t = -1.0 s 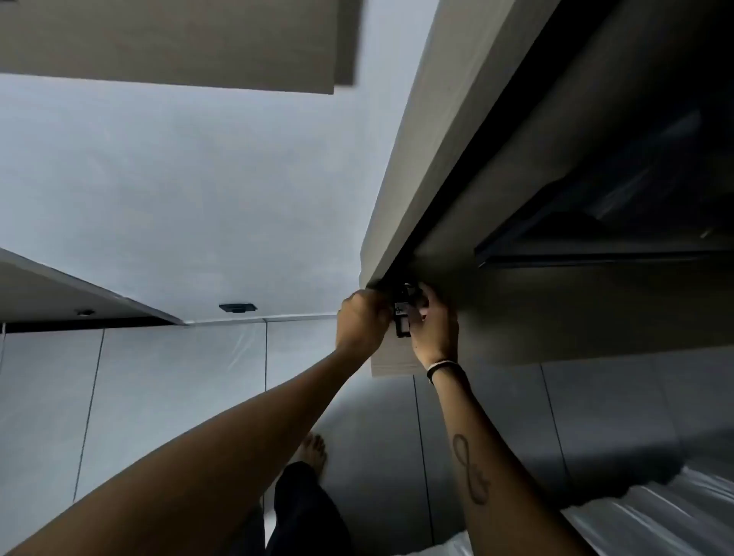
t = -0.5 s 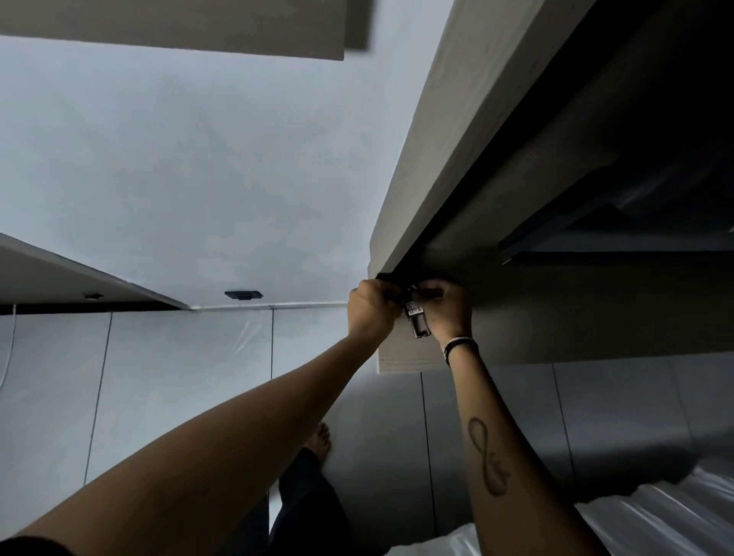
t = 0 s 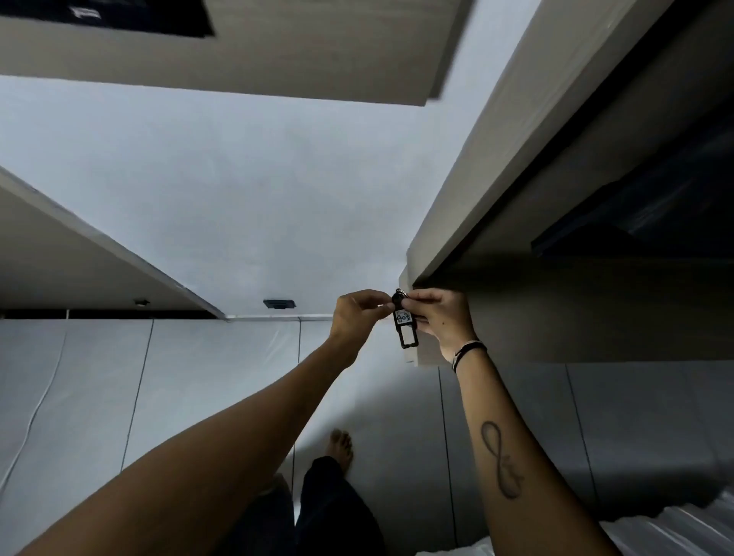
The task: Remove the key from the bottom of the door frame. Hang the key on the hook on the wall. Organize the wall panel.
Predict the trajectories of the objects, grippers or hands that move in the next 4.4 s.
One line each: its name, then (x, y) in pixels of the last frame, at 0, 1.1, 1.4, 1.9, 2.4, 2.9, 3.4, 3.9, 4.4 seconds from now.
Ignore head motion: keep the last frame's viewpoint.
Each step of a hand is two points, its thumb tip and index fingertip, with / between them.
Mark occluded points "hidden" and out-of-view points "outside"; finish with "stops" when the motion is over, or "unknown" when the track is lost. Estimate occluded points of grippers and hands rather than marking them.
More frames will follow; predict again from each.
key with black fob and white label: (403, 318) hidden hidden hidden hidden outside outside outside outside

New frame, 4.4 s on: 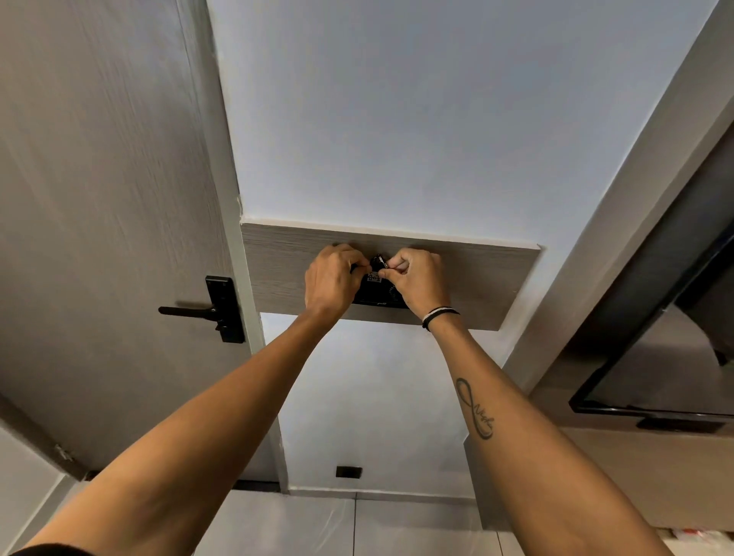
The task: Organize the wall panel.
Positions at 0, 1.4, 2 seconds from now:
left hand: (363, 263)/(365, 265) (338, 270)/(331, 225) (347, 269)/(332, 225)
right hand: (381, 274)/(390, 275) (427, 273)/(442, 235) (426, 278)/(445, 232)

